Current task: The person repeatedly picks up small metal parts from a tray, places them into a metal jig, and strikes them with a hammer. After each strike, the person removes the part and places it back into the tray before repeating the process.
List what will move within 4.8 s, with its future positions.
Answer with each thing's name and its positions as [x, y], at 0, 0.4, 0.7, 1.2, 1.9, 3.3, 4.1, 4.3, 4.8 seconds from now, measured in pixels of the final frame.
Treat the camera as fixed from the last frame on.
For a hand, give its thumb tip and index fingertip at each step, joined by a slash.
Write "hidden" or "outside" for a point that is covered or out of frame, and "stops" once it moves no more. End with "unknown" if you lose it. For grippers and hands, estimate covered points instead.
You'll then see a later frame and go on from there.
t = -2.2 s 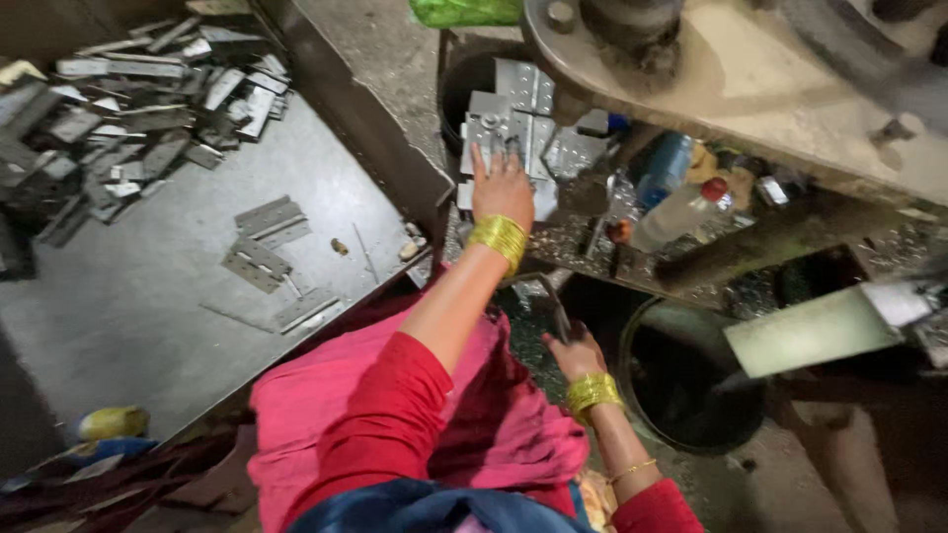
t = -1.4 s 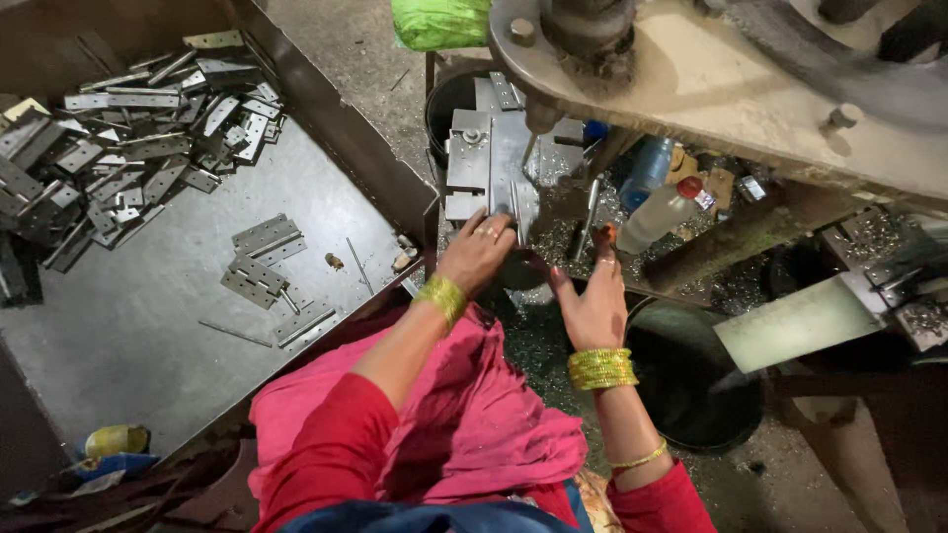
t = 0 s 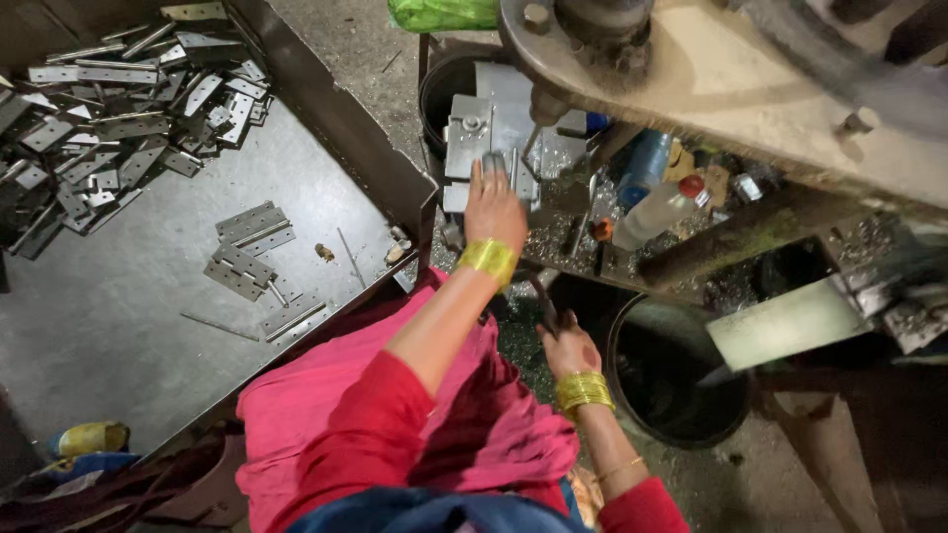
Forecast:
bent metal lever handle: [545, 302] [542, 308] [547, 294] [544, 308] [553, 281] [547, 287] [549, 289] [549, 292] [545, 295]
steel hinge: [511, 172] [510, 171] [508, 156] [506, 144] hidden hidden hidden hidden hidden
steel hinge: [292, 314] [292, 314] [292, 314] [292, 314] [292, 314] [301, 288] [322, 257] [319, 259] [501, 197]
left hand: [521, 200]/[502, 193] [513, 211]/[499, 202] [520, 191]/[507, 195] [507, 182]/[500, 168] [413, 251]/[416, 235] [308, 297]/[283, 267] [317, 270]/[311, 259] [313, 256]/[308, 258] [513, 228]/[502, 221]
right hand: [544, 321]/[562, 306] [543, 320]/[558, 327] [538, 323]/[556, 323] [543, 316]/[561, 316] [555, 328]/[570, 327] [543, 325]/[571, 310] [544, 329]/[572, 319] [539, 329]/[565, 315] [533, 324]/[556, 308]

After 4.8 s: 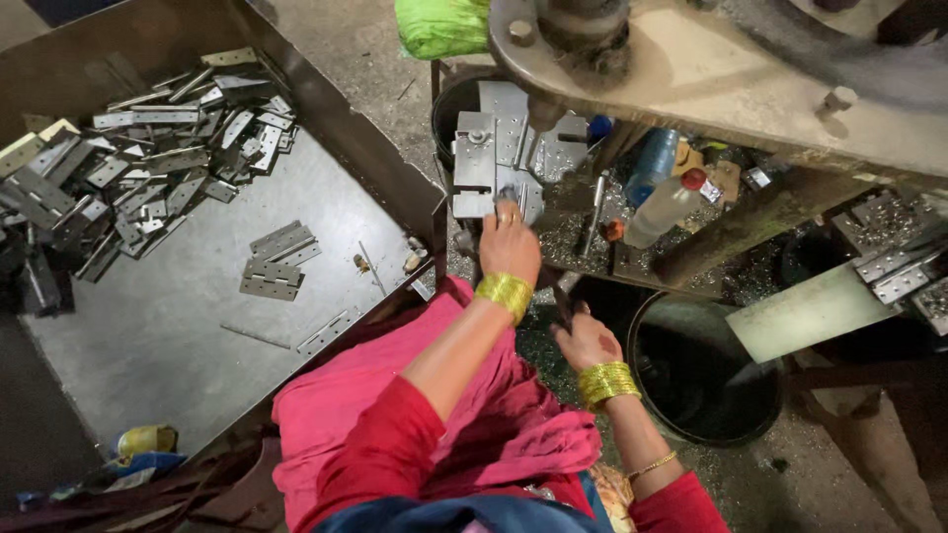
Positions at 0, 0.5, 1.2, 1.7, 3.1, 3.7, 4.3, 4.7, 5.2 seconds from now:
bent metal lever handle: [561, 295] [561, 306] [559, 304] [560, 305] [563, 288] [562, 275] [555, 309] [556, 307] [560, 301]
steel hinge: [512, 200] [506, 164] [514, 163] [513, 149] [506, 141] [528, 180] [514, 174] [512, 161] [506, 151]
left hand: [526, 230]/[515, 225] [525, 209]/[513, 199] [531, 201]/[510, 184] [523, 189]/[511, 177] [512, 188]/[506, 164] [549, 196]/[545, 188] [526, 205]/[512, 196] [533, 197]/[515, 183] [521, 182]/[513, 167]
right hand: [551, 323]/[573, 307] [558, 320]/[578, 318] [559, 323]/[577, 325] [561, 317]/[577, 315] [566, 317]/[582, 312] [563, 305]/[577, 292] [558, 326]/[571, 317] stops

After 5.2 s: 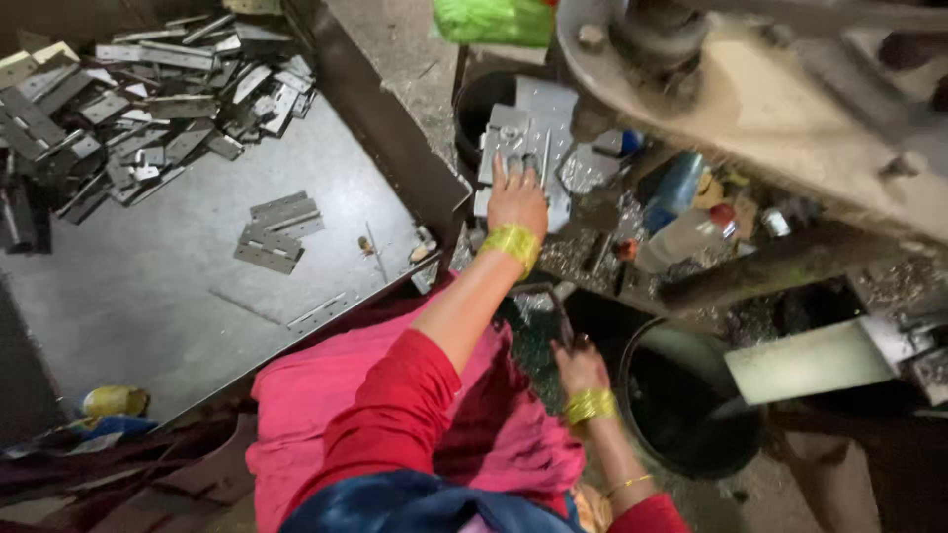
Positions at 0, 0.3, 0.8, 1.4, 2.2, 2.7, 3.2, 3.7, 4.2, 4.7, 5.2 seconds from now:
bent metal lever handle: [561, 315] [560, 316] [573, 287] [570, 271] [569, 277] [568, 288] [566, 302] [555, 320] [559, 314] [562, 303] [583, 279]
steel hinge: [268, 249] [268, 249] [268, 249] [283, 263] [533, 210] [539, 183] [540, 184] [542, 180] [539, 155] [539, 145] [536, 194]
left hand: [544, 190]/[537, 173] [548, 184]/[539, 167] [354, 230]/[344, 203] [287, 272]/[287, 261] [538, 243]/[537, 234] [547, 218]/[535, 227] [539, 236]/[527, 235] [542, 226]/[530, 224] [545, 202]/[535, 201] [538, 180]/[533, 167] [523, 230]/[525, 214]
right hand: [556, 338]/[573, 339] [562, 335]/[583, 334] [603, 287]/[641, 275] [590, 262]/[605, 259] [578, 283]/[590, 278] [559, 315]/[580, 312] [559, 329]/[578, 328] [558, 330]/[568, 326] [557, 335]/[567, 336] [554, 342]/[566, 338] [575, 295]/[608, 277]

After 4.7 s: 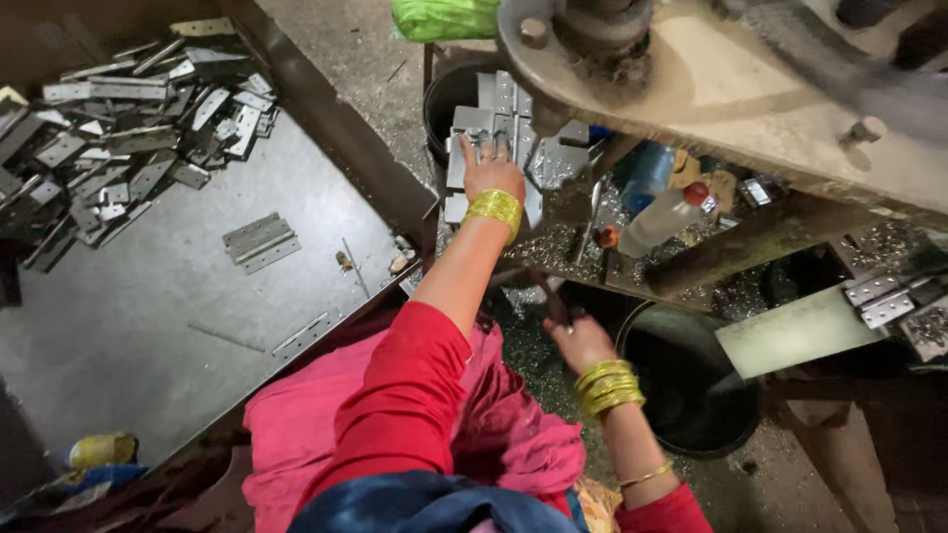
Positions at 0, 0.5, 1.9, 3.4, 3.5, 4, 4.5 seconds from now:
bent metal lever handle: [550, 296] [564, 272] [548, 304] [545, 260] [522, 262] [565, 269] [565, 269]
steel hinge: [507, 141] [509, 191] [508, 164] hidden hidden hidden hidden
steel hinge: [301, 333] [301, 333] [301, 333] [302, 321] [303, 324] [411, 300] [460, 327]
left hand: [510, 175]/[504, 163] [499, 228]/[500, 212] [522, 199]/[502, 179] [314, 325]/[308, 297] [323, 323]/[319, 305] [429, 295]/[428, 283] [451, 308]/[452, 298]
right hand: [545, 336]/[557, 330] [557, 290]/[589, 267] [547, 325]/[561, 322] [557, 267]/[572, 252] [526, 278]/[538, 259] [450, 334]/[446, 315] [480, 338]/[474, 302]

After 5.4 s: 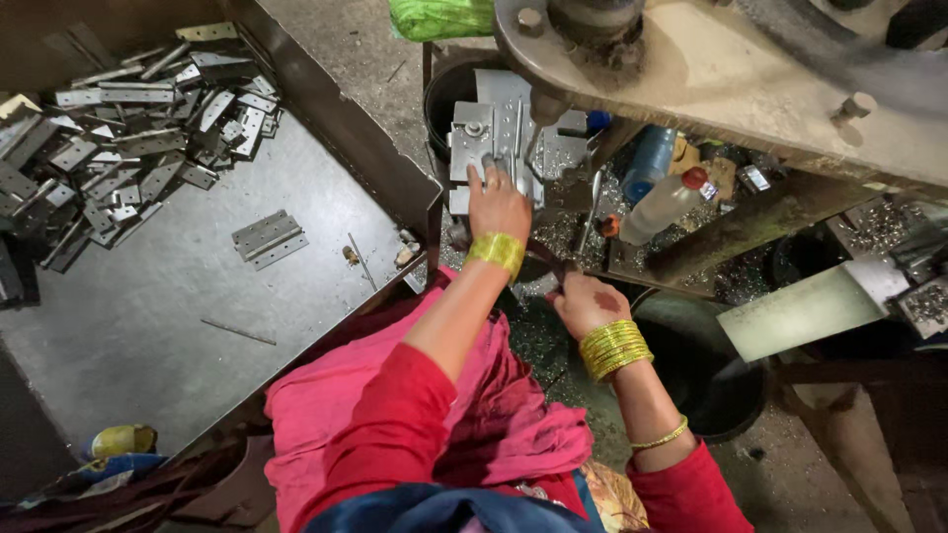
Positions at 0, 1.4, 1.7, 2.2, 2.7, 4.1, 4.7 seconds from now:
bent metal lever handle: [555, 264] [561, 283] [557, 296] [561, 275] [559, 276] [560, 226] [568, 251]
steel hinge: [508, 170] [511, 147] [511, 146] [507, 143] [511, 128] [507, 174] [530, 145]
left hand: [528, 202]/[504, 183] [521, 183]/[516, 168] [509, 189]/[506, 185] [512, 176]/[503, 159] [511, 165]/[504, 146] [504, 217]/[501, 189] [539, 166]/[533, 150]
right hand: [554, 301]/[573, 297] [552, 316]/[570, 310] [550, 326]/[565, 327] [556, 309]/[578, 306] [560, 311]/[577, 313] [560, 221]/[584, 210] [568, 255]/[583, 246]

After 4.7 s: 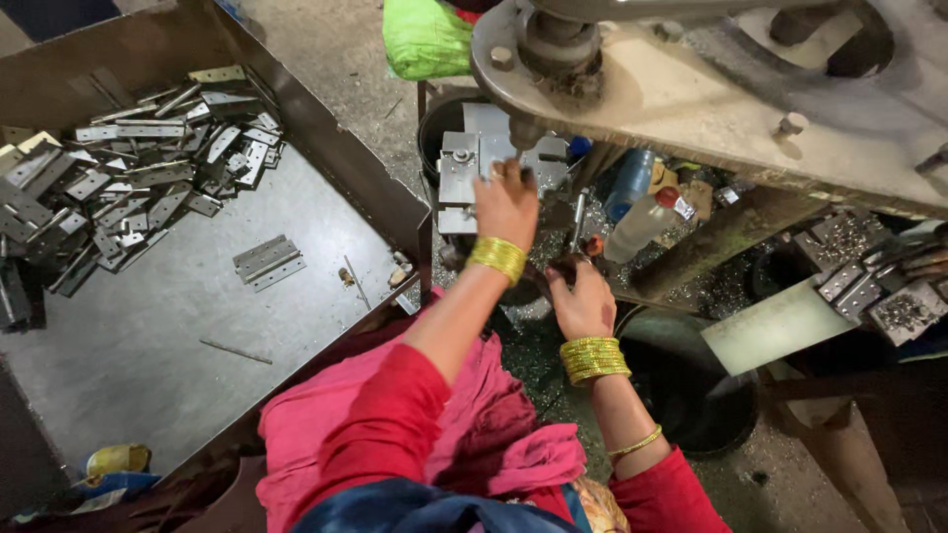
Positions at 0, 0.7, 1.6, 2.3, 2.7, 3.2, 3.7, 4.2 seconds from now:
bent metal lever handle: [551, 269] [537, 280] [543, 319] [544, 325] [547, 288] [543, 254] [537, 286] [534, 280]
steel hinge: [268, 262] [268, 262] [268, 262] [268, 262] [268, 262] [307, 289] [309, 319] [291, 308]
steel hinge: [511, 170] [501, 203] [497, 183] [500, 158] hidden hidden hidden hidden
left hand: [522, 190]/[516, 176] [512, 223]/[499, 209] [503, 221]/[496, 206] [510, 191]/[496, 171] [401, 283]/[405, 276] [303, 299]/[293, 285] [309, 334]/[294, 313] [294, 319]/[286, 305]
right hand: [551, 273]/[565, 264] [531, 293]/[547, 280] [541, 342]/[554, 337] [550, 339]/[561, 334] [568, 294]/[599, 278] [567, 241]/[589, 236] [552, 302]/[562, 294] [541, 298]/[554, 286]

